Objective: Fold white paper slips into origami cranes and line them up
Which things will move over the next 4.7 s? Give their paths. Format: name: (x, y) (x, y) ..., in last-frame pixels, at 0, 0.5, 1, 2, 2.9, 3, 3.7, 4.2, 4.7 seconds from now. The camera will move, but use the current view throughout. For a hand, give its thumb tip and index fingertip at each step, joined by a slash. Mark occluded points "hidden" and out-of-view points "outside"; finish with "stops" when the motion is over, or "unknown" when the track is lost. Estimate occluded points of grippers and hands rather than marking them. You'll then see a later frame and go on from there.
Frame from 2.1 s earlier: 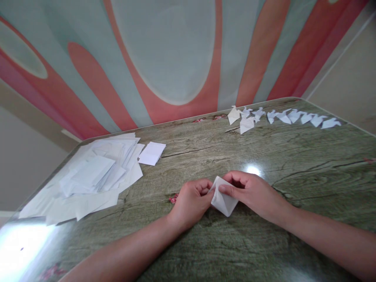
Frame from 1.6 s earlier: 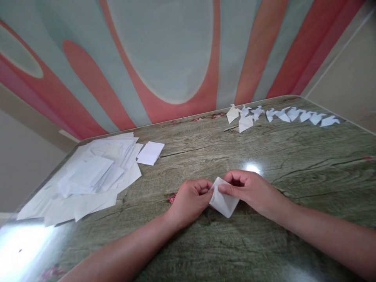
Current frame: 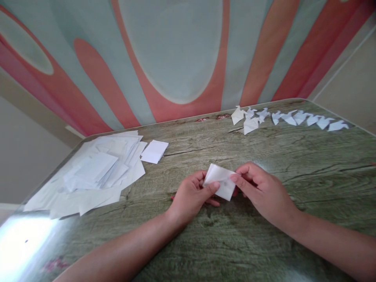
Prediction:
folded white paper square: (220, 182) (212, 181) (220, 198) (217, 199) (218, 199) (218, 199) (218, 195) stops
left hand: (222, 183)/(218, 181) (220, 181)/(219, 183) (226, 198)/(222, 203) (224, 198)/(220, 202) (224, 197)/(222, 200) (224, 196)/(222, 198) (220, 183)/(216, 183) (217, 179)/(212, 180) (216, 184)/(216, 182)
right hand: (232, 177)/(235, 183) (224, 188)/(229, 191) (225, 190)/(226, 188) (224, 192)/(228, 198) (224, 189)/(222, 188) (224, 189)/(220, 187) (226, 187)/(219, 190) (226, 186)/(222, 181) (226, 189)/(223, 185)

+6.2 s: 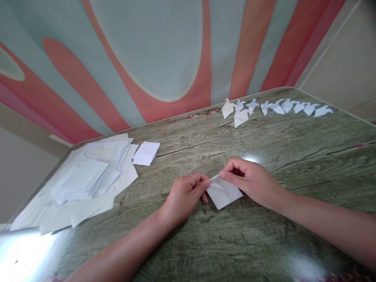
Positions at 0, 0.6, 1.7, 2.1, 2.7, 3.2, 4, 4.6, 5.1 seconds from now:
folded white paper square: (223, 190) (216, 180) (214, 182) (210, 181) (214, 179) (220, 199) (218, 205) (212, 187) (206, 175)
left hand: (210, 181)/(212, 188) (206, 177)/(205, 188) (212, 181)/(208, 183) (207, 172)/(202, 181) (207, 187)/(202, 190) (216, 187)/(214, 198) (214, 186)/(214, 192) (204, 172)/(200, 179) (194, 171)/(191, 168)
right hand: (220, 174)/(224, 180) (221, 181)/(228, 189) (219, 185)/(228, 194) (215, 183)/(217, 193) (226, 169)/(229, 179) (219, 180)/(224, 189) (217, 191)/(221, 197) (218, 184)/(224, 188) (229, 164)/(228, 165)

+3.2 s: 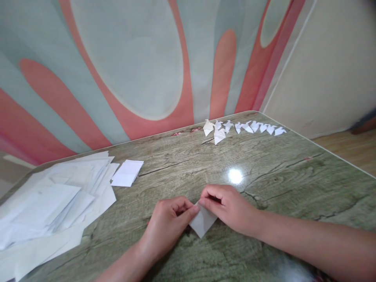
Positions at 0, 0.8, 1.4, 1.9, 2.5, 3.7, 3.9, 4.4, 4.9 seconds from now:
folded white paper square: (202, 219) (201, 226) (195, 207) (189, 194) (191, 194) (192, 196) stops
left hand: (198, 206)/(197, 219) (196, 206)/(197, 212) (186, 192)/(183, 199) (177, 191)/(174, 188) (189, 211)/(192, 204) (188, 201)/(188, 205) (188, 199)/(187, 204) (188, 198)/(186, 204) (187, 201)/(193, 199)
right hand: (201, 200)/(206, 208) (199, 211)/(204, 217) (200, 203)/(206, 207) (210, 181)/(210, 183) (202, 208)/(197, 202) (202, 198)/(202, 201) (201, 197)/(203, 200) (202, 195)/(206, 199) (205, 195)/(207, 197)

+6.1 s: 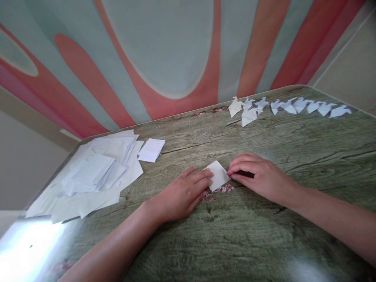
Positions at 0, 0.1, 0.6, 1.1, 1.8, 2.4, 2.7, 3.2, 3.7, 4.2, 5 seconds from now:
folded white paper square: (217, 175) (218, 176) (222, 176) (227, 181) stops
left hand: (205, 194)/(215, 187) (206, 195)/(217, 190) (207, 199)/(223, 195) (209, 208)/(229, 200) (217, 201)/(233, 196) (216, 206)/(232, 197) (215, 206)/(231, 197) (217, 204)/(231, 196) (217, 205)/(231, 197) (217, 206)/(233, 197) (216, 214)/(234, 201)
right hand: (232, 174)/(229, 176) (233, 174)/(228, 173) (234, 176)/(232, 179) (231, 176)/(234, 178) (230, 174)/(234, 178) (230, 174)/(234, 178) (229, 175)/(234, 179) (230, 174)/(234, 178) (230, 175)/(233, 178) (231, 175)/(235, 175) (227, 173)/(230, 166)

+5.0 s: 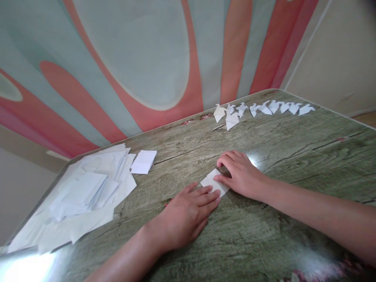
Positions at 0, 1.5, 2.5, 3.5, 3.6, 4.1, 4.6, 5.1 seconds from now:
folded white paper square: (214, 183) (211, 177) (203, 180) stops
left hand: (209, 217)/(225, 202) (210, 181)/(213, 174) (205, 194)/(205, 195) (201, 186)/(200, 189) (202, 187)/(199, 190) (201, 186)/(199, 190) (201, 185)/(198, 190) (205, 197)/(211, 189)
right hand: (217, 176)/(219, 169) (218, 181)/(220, 183) (217, 191)/(216, 191) (216, 185)/(218, 187) (216, 185)/(219, 187) (218, 184)/(220, 187) (218, 184)/(221, 187) (219, 188)/(215, 189)

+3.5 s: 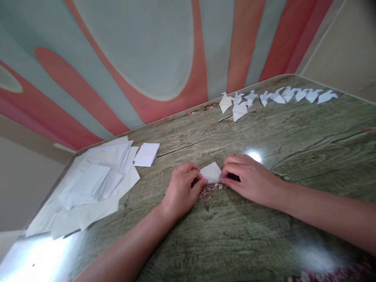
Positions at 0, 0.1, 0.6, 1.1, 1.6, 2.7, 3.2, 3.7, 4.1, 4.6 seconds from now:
left hand: (205, 180)/(204, 183) (206, 181)/(203, 183) (205, 180)/(203, 184) (205, 179)/(202, 183) (209, 191)/(216, 183) (206, 197)/(214, 186) (201, 208)/(216, 192) (201, 210)/(217, 197) (201, 212)/(217, 200) (206, 205)/(216, 199)

